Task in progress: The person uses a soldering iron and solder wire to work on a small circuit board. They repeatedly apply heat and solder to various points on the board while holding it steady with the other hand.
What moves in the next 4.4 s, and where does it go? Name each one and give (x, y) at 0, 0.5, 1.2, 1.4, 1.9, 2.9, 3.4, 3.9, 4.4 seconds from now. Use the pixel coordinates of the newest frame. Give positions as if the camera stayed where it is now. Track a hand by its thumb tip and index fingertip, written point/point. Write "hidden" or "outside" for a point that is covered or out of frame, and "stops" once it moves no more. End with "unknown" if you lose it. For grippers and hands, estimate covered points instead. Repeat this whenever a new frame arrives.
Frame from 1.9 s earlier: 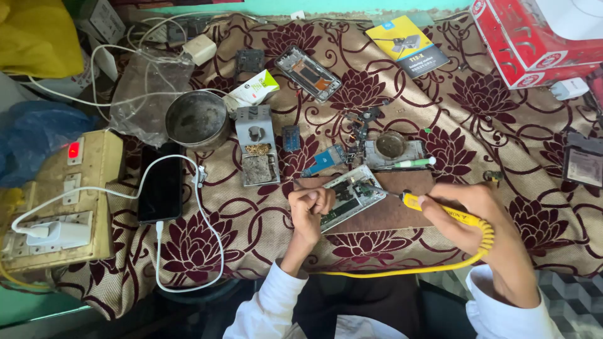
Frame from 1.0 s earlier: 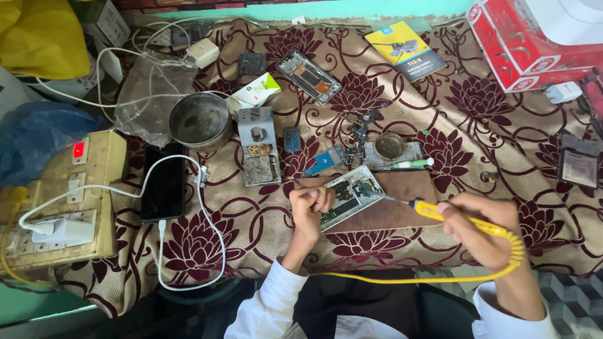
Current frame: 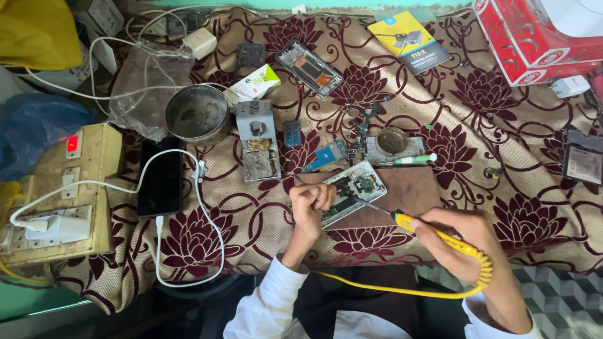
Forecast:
yellow soldering iron: (415, 226) (424, 219) (434, 193) (423, 188) (331, 163) (324, 166) (332, 158) (325, 159) (322, 146)
right hand: (418, 229)/(417, 229) (429, 221)/(427, 215) (441, 195)/(439, 189) (430, 190)/(427, 181) (325, 166)/(323, 151) (318, 169)/(315, 158) (326, 158)/(326, 148) (320, 159)/(321, 152) (318, 143)/(320, 150)

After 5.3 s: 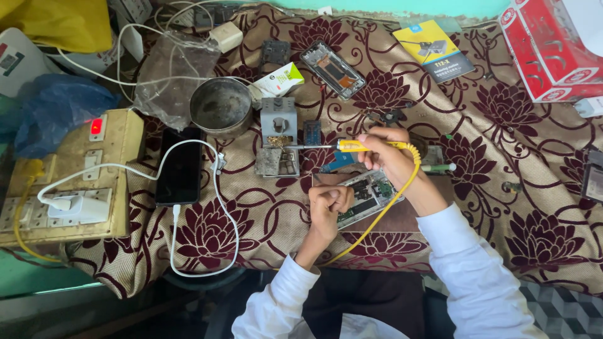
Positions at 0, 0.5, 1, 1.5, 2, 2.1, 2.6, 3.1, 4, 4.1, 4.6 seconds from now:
yellow soldering iron: (358, 146) (363, 147) (391, 152) (434, 205) (443, 233) (443, 234) (441, 233) (446, 233) (439, 236) stops
right hand: (361, 139)/(358, 148) (369, 138)/(362, 145) (400, 145)/(392, 149) (444, 203)/(437, 204) (453, 234)/(447, 227) (453, 233)/(447, 226) (450, 235)/(445, 226) (457, 233)/(452, 225) (448, 237)/(442, 230) (448, 238)/(444, 232) (444, 238)/(440, 236)

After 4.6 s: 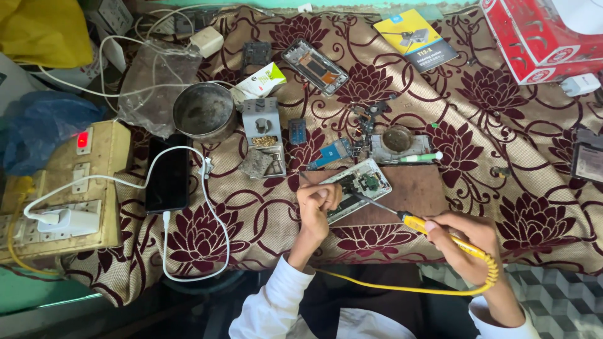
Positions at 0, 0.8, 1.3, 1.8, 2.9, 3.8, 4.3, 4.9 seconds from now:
yellow soldering iron: (422, 227) (431, 224) (431, 226) (430, 226) (429, 222) (427, 227) (437, 224) (422, 231)
solder wire tube with white cap: (318, 193) (319, 193) (254, 163) (260, 166) (266, 179) (316, 193) stops
gray tip-cleaning sponge: (256, 164) (256, 164) (264, 162) (270, 165) hidden (266, 163) stops
left hand: (321, 192)/(319, 208) (322, 191)/(321, 207) (268, 161)/(248, 160) (278, 172)/(255, 159) (290, 169)/(285, 172) (311, 184)/(318, 203) stops
right hand: (431, 228)/(428, 226) (441, 225)/(436, 220) (440, 227)/(436, 222) (440, 226)/(436, 222) (440, 224)/(436, 222) (436, 226)/(432, 221) (447, 222)/(444, 215) (430, 232)/(428, 224)

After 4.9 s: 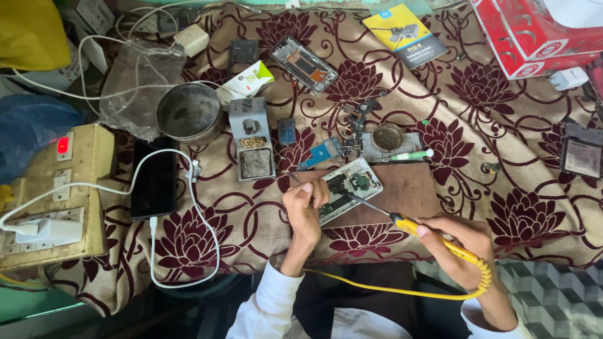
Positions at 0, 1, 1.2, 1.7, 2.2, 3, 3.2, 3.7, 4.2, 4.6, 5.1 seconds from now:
yellow soldering iron: (416, 230) (401, 236) (400, 235) (399, 233) (399, 231) (405, 218) (424, 185) (403, 146) (402, 133) (403, 132) (419, 140)
solder wire tube with white cap: (309, 195) (307, 193) (307, 192) (309, 193) (311, 192) (313, 186) (313, 186) (312, 188) (312, 188) (312, 187) (316, 140)
small dark circuit piece with flex cable: (357, 123) (357, 123) (357, 123) (357, 123) (357, 123) (357, 123) (357, 123) (357, 123) (353, 131) (349, 127) (349, 133)
left hand: (306, 187)/(312, 207) (313, 188)/(314, 208) (313, 188)/(314, 208) (316, 188)/(316, 208) (318, 186)/(318, 205) (318, 180)/(318, 199) (319, 180)/(319, 199) (319, 181)/(317, 200) (319, 181)/(318, 199) (319, 179)/(317, 198) (316, 132)/(325, 156)
right hand: (423, 230)/(421, 223) (406, 235)/(406, 233) (405, 234)/(406, 232) (402, 236)/(403, 232) (401, 234)/(406, 234) (412, 220)/(410, 213) (434, 186)/(430, 183) (405, 143)/(406, 144) (402, 126)/(402, 129) (404, 128)/(404, 130) (420, 133)/(419, 138)

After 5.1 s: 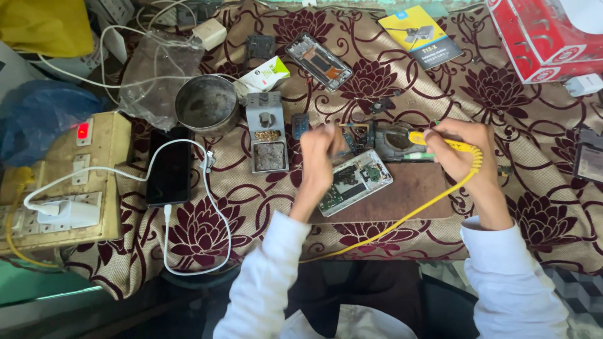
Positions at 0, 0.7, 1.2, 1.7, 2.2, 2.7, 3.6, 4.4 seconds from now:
yellow soldering iron: (428, 139) (431, 149) (463, 168) (427, 206) (424, 223) (414, 232) (415, 240) (411, 243)
solder wire tube with white cap: (325, 137) (358, 114) (338, 147) (325, 192) (331, 199) (327, 202) stops
small dark circuit piece with flex cable: (358, 132) (355, 149) (353, 161) (341, 187) (345, 190) (343, 194) stops
left hand: (326, 130)/(334, 154) (362, 125)/(355, 111) (339, 153)/(347, 142) (321, 195)/(328, 183) (321, 203)/(332, 187) (325, 202)/(329, 192) (314, 207)/(331, 193) (318, 202)/(329, 193)
right hand: (429, 133)/(428, 138) (436, 146)/(433, 151) (476, 166)/(469, 165) (435, 205)/(431, 198) (433, 225)/(430, 217) (420, 231)/(420, 230) (422, 241)/(423, 239) (414, 248)/(414, 243)

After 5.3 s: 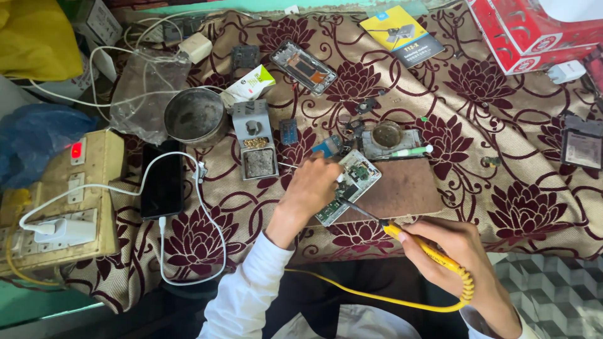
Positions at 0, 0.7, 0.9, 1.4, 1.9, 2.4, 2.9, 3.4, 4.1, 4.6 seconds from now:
yellow soldering iron: (402, 235) (401, 236) (402, 236) (401, 235) (402, 235) (403, 235) (400, 234) (400, 231) (399, 227) (411, 226)
solder wire tube with white cap: (340, 178) (344, 177) (343, 177) (346, 174) (344, 170) (358, 156) (309, 200) (313, 216) (311, 221) (287, 195)
left hand: (329, 185)/(334, 173) (329, 179)/(344, 168) (328, 183)/(348, 168) (328, 182)/(350, 160) (327, 176)/(354, 155) (350, 159)/(368, 146) (310, 209)/(314, 193) (304, 223)/(319, 201) (311, 224)/(319, 208) (276, 176)/(293, 198)
right hand: (404, 241)/(405, 230) (404, 240)/(405, 233) (404, 240)/(404, 233) (404, 239)/(404, 230) (404, 241)/(404, 231) (406, 240)/(406, 232) (401, 238)/(402, 228) (400, 235)/(401, 222) (399, 233)/(399, 219) (414, 229)/(414, 218)

